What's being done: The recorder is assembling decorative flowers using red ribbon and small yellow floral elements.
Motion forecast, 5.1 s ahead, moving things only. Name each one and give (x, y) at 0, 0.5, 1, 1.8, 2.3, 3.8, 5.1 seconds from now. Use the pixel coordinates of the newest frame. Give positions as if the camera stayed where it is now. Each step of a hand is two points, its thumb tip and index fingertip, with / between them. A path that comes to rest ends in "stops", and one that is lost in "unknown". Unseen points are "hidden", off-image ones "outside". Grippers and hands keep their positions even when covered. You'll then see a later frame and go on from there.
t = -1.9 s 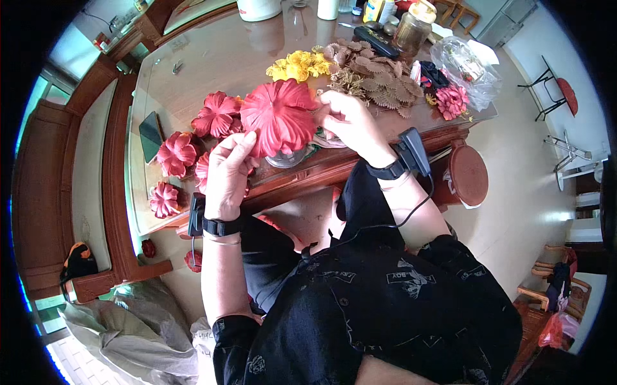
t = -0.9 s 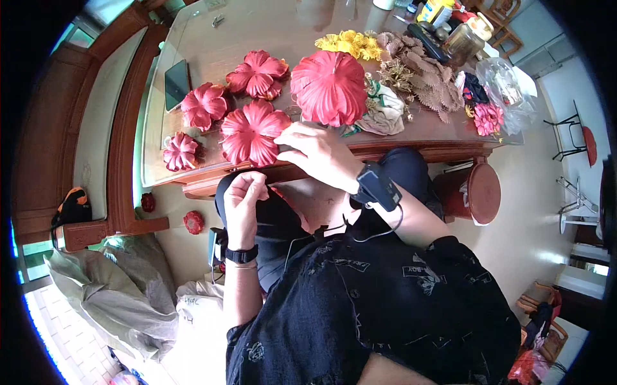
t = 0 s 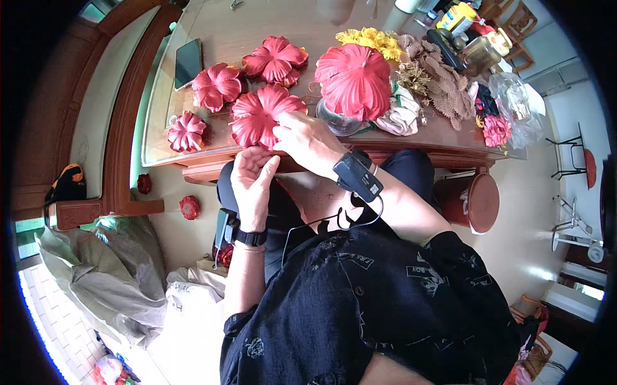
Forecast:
left hand: (275, 160)/(262, 149) (270, 153)/(263, 150) (267, 149)/(261, 147) (251, 143)/(258, 147) (264, 141)/(269, 139) (265, 145)/(270, 140) (268, 152)/(271, 147)
right hand: (279, 147)/(284, 138) (286, 139)/(281, 132) (281, 133)/(281, 128) (284, 128)/(284, 128) (281, 134)/(280, 121) (281, 140)/(284, 134) (274, 145)/(279, 143)

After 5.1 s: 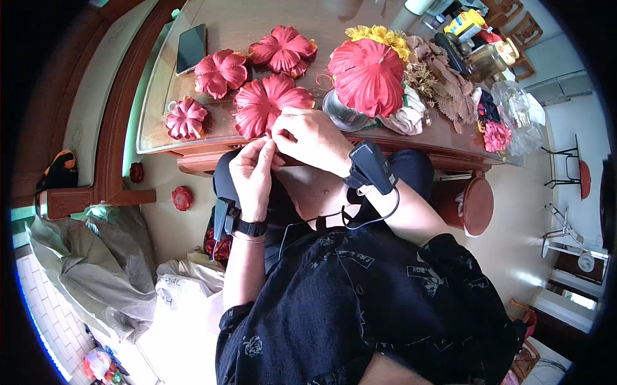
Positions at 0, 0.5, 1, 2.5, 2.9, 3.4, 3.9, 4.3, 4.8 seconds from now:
large red fabric petal layer: (271, 105) (271, 105) (271, 105) (272, 104) (272, 105) (272, 106) (270, 108) (281, 167) (264, 157)
left hand: (271, 143)/(274, 138) (271, 142)/(274, 136) (272, 142)/(276, 136) (273, 141)/(276, 134) (272, 138)/(279, 137) (275, 142)/(268, 134) (281, 137)/(270, 133) (285, 143)/(269, 139) (264, 169)/(256, 154)
right hand: (279, 136)/(283, 134) (280, 134)/(281, 131) (279, 133)/(283, 133) (283, 132)/(284, 133) (284, 133)/(286, 134) (292, 123)/(290, 125) (294, 127)/(291, 129) (310, 152)/(308, 152) (298, 151)/(295, 133)

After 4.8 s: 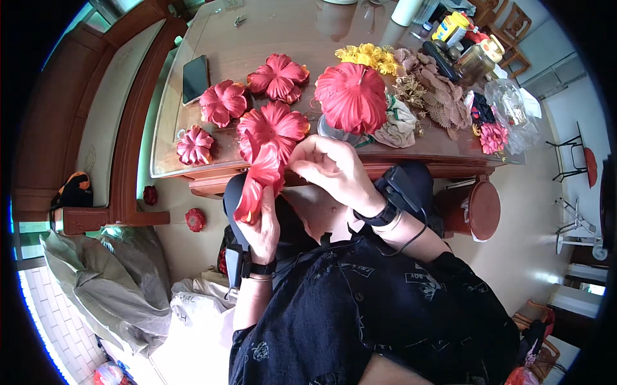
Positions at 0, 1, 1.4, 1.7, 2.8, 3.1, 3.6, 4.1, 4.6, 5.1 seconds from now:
large red fabric petal layer: (263, 178) (306, 201) (308, 191) (333, 168) (364, 76) (363, 76) (362, 81) stops
left hand: (267, 189)/(259, 176) (267, 202)/(276, 197) (282, 193)/(299, 175) (291, 177)/(287, 180) (325, 68)/(329, 67) (322, 65)/(327, 65) (318, 69)/(320, 74) (319, 69)/(320, 74) (321, 68)/(324, 65) (325, 69)/(328, 67)
right hand: (293, 171)/(291, 155) (319, 184)/(321, 187) (332, 192)/(331, 188) (348, 185)/(346, 164) (380, 73)/(372, 74) (380, 70)/(369, 71) (378, 69)/(367, 72) (375, 71)/(365, 71) (374, 72)/(365, 69) (378, 74)/(368, 74)

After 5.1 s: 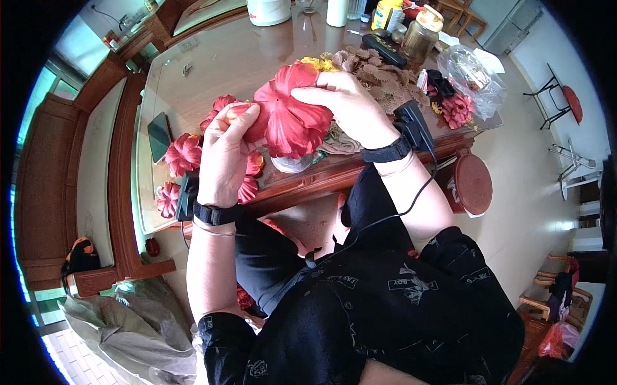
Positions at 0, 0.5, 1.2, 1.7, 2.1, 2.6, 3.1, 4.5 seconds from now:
left hand: (249, 108)/(252, 105) (249, 108)/(255, 104) (253, 114)/(255, 113) (255, 123)/(259, 122) (237, 140)/(246, 136) (238, 170)/(245, 170) (184, 178)/(184, 178) (192, 170)/(181, 161)
right hand: (299, 94)/(293, 96) (298, 95)/(293, 93) (298, 100)/(294, 96) (298, 109)/(291, 106) (320, 106)/(313, 105) (343, 149)/(343, 143) (240, 195)/(237, 184) (187, 147)/(191, 149)

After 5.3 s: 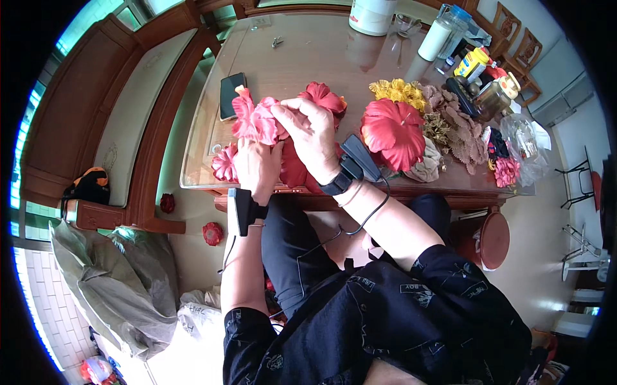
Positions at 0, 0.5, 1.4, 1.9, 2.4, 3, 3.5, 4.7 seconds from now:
medium red fabric petal layer: (256, 117) (284, 159) (325, 194) (372, 181) (405, 125) (407, 117) (408, 115) (396, 125)
left hand: (280, 145)/(267, 139) (282, 189)/(253, 167) (302, 194)/(305, 183) (347, 182)/(348, 166) (382, 116)/(389, 115) (385, 103)/(388, 108) (387, 106)/(391, 108) (383, 118)/(381, 126)
right hand: (274, 111)/(275, 107) (297, 154)/(301, 151) (335, 184)/(340, 176) (379, 170)/(381, 174) (411, 118)/(409, 121) (409, 103)/(422, 121) (410, 103)/(416, 116) (399, 119)/(410, 128)

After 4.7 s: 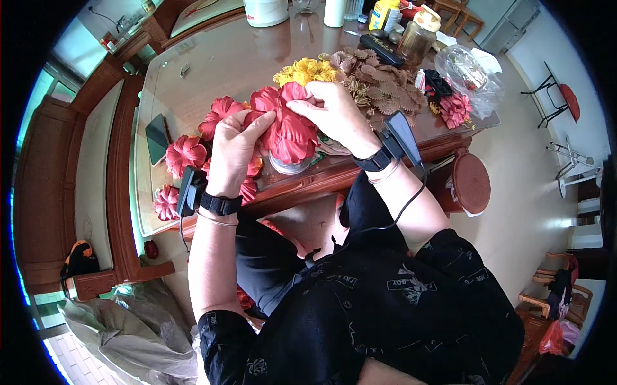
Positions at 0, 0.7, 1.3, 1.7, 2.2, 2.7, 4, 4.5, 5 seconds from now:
small brown fabric calyx: hidden hidden hidden (403, 104) (378, 109) (273, 105) (281, 113) (283, 119) (279, 120)
left hand: (269, 113)/(271, 121) (233, 147)/(245, 149) (255, 180)/(266, 184) (260, 183)/(271, 188) (267, 180)/(275, 185) (253, 113)/(261, 113) (265, 112)/(270, 121) (269, 117)/(271, 127) (271, 126)/(268, 109)
right hand: (289, 105)/(307, 108) (350, 115)/(350, 117) (399, 105)/(410, 98) (396, 107)/(408, 97) (358, 117)/(367, 90) (284, 118)/(271, 95) (290, 106)/(282, 96) (290, 113)/(283, 106) (286, 117)/(283, 108)

